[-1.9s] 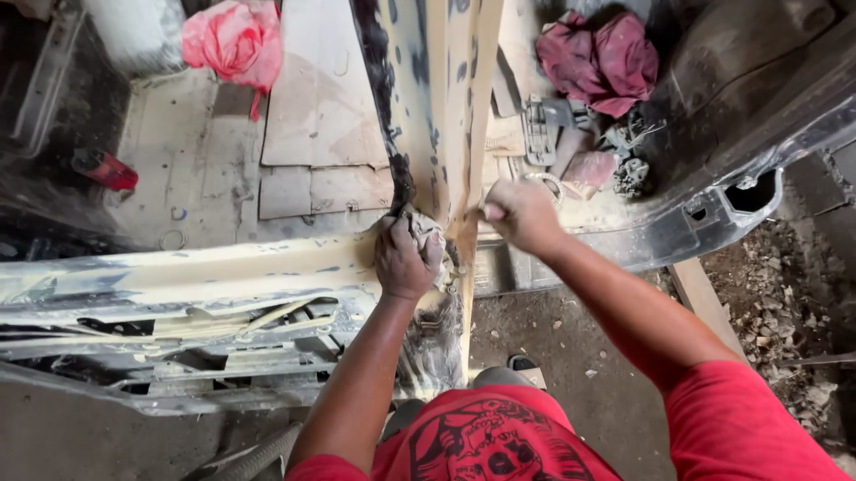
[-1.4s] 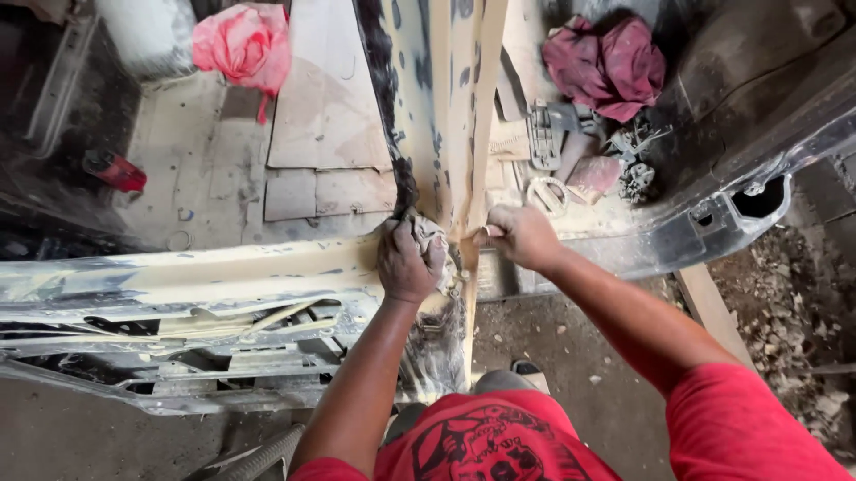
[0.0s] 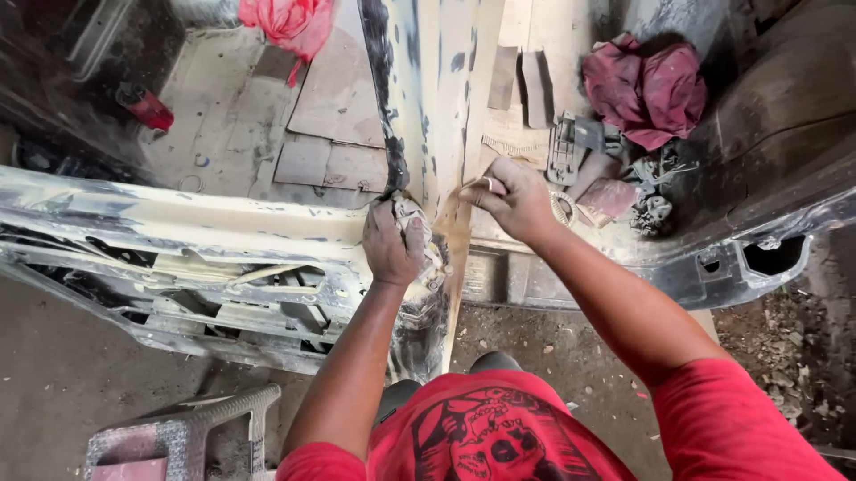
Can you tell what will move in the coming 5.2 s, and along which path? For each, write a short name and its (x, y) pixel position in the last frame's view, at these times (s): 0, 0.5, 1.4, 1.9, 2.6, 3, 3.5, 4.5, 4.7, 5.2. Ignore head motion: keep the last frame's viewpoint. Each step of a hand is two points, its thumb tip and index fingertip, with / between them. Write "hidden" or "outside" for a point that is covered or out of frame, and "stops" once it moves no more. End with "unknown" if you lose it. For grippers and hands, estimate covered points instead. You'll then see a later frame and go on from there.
folded brown sandpaper: (475, 187) (471, 222) (482, 168) (479, 178) (475, 186) (476, 179) (470, 191) (473, 191) (470, 214) (477, 193)
right hand: (463, 198)/(485, 203) (461, 230)/(482, 221) (466, 178)/(501, 182) (464, 189)/(494, 192) (465, 195)/(497, 197) (460, 187)/(494, 193) (456, 205)/(479, 201) (456, 201)/(484, 197) (460, 219)/(484, 219) (459, 201)/(477, 202)

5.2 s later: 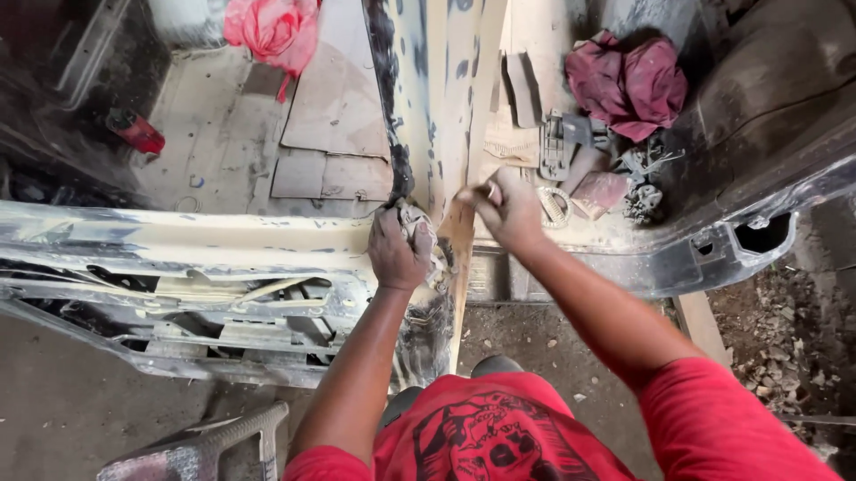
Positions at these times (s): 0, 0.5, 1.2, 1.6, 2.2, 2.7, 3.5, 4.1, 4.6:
folded brown sandpaper: (477, 194) (468, 226) (472, 228) (475, 214) (471, 230) (521, 230) (546, 254) (518, 272) (524, 240)
dusty crumpled whitish rag: (413, 223) (413, 223) (414, 221) (415, 226) (416, 224) (418, 231) (500, 215) (477, 206) (467, 249)
left hand: (422, 224)/(398, 208) (421, 223)/(397, 207) (420, 220)/(398, 204) (423, 227)/(399, 209) (424, 226)/(402, 205) (423, 230)/(407, 212) (500, 227)/(495, 227) (467, 212)/(458, 221) (447, 264)/(442, 262)
right hand: (460, 202)/(478, 203) (462, 224)/(482, 228) (468, 234)/(491, 231) (461, 216)/(488, 212) (467, 223)/(487, 225) (497, 234)/(516, 230) (536, 249)/(541, 251) (509, 268)/(516, 268) (522, 248)/(523, 235)

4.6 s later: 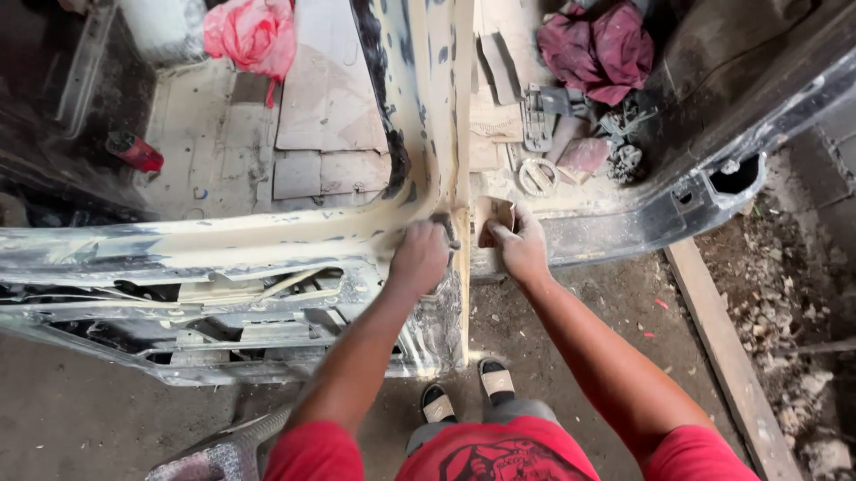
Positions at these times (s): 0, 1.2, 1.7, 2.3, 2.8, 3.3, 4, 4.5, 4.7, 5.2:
folded brown sandpaper: (494, 219) (497, 239) (489, 248) (444, 244) (430, 231) (428, 239) (425, 242) (421, 246) (430, 234) (428, 235)
dusty crumpled whitish rag: (445, 234) (474, 253) (458, 255) (413, 256) (383, 230) stops
left hand: (429, 250)/(424, 249) (471, 250)/(479, 250) (468, 256)/(459, 246) (415, 256)/(409, 242) (387, 225)/(380, 221) stops
right hand: (493, 226)/(492, 214) (495, 239)/(494, 235) (479, 247)/(489, 236) (443, 241)/(435, 234) (429, 228)/(425, 219) (419, 246)/(416, 239) (423, 230)/(414, 224) (422, 242)/(414, 236) (436, 230)/(427, 222) (433, 230)/(430, 221)

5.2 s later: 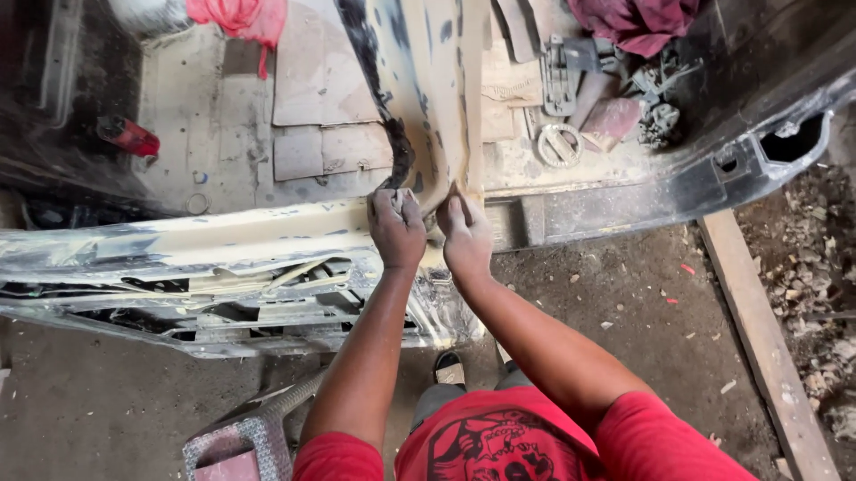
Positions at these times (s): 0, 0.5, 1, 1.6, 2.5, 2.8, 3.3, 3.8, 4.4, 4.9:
folded brown sandpaper: (452, 207) (454, 197) (453, 191) (451, 200) (454, 194) (454, 212) (452, 214) (456, 202) (483, 198) (475, 213)
dusty crumpled whitish rag: (401, 203) (403, 206) (403, 205) (407, 204) (407, 203) (407, 203) (405, 203) (404, 204) (468, 241) (448, 231)
left hand: (407, 198)/(397, 196) (410, 199)/(397, 197) (406, 201)/(397, 198) (410, 200)/(398, 197) (411, 199)/(399, 198) (411, 200)/(402, 198) (412, 203)/(400, 197) (408, 201)/(397, 199) (477, 243)/(467, 212) (452, 228)/(451, 219)
right hand: (457, 202)/(453, 192) (453, 196)/(452, 179) (453, 189)/(456, 168) (453, 200)/(457, 178) (451, 203)/(456, 177) (459, 202)/(453, 189) (442, 223)/(441, 209) (455, 210)/(456, 192) (478, 206)/(490, 209) (466, 216)/(470, 211)

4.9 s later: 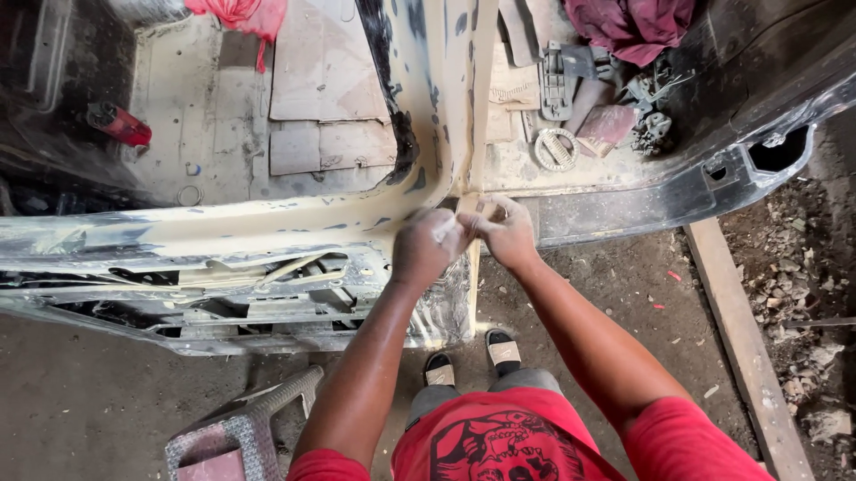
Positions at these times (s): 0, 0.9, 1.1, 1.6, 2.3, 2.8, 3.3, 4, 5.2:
folded brown sandpaper: (473, 211) (461, 204) (463, 187) (463, 192) (460, 200) (466, 190) (454, 204) (458, 214) (463, 194)
dusty crumpled whitish rag: (445, 228) (418, 205) (419, 199) (417, 200) (419, 204) stops
left hand: (449, 225)/(448, 216) (408, 186)/(402, 189) stops
right hand: (464, 214)/(468, 209) (448, 192)/(460, 209) (453, 185)/(466, 207) (454, 183)/(470, 199) (451, 188)/(462, 192) (455, 183)/(465, 189) (451, 203)/(467, 209) (463, 212)/(457, 202) (453, 189)/(463, 190)

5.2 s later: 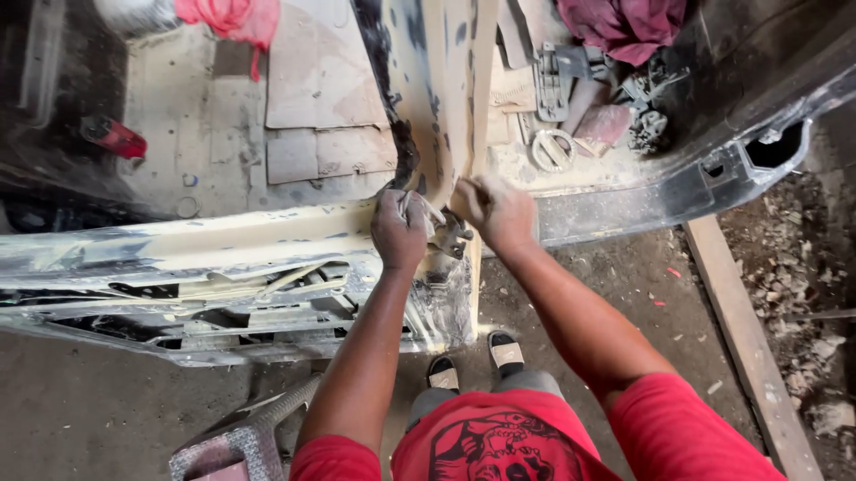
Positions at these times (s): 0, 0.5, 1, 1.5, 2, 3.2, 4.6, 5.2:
folded brown sandpaper: (464, 196) (470, 176) (465, 178) (467, 199) (466, 212) (463, 197) stops
right hand: (454, 192)/(463, 193) (461, 179)/(480, 182) (466, 175)/(481, 177) (457, 195)/(471, 188) (463, 203)/(474, 207) (458, 203)/(473, 192) (457, 210)/(473, 198) (460, 202)/(472, 192)

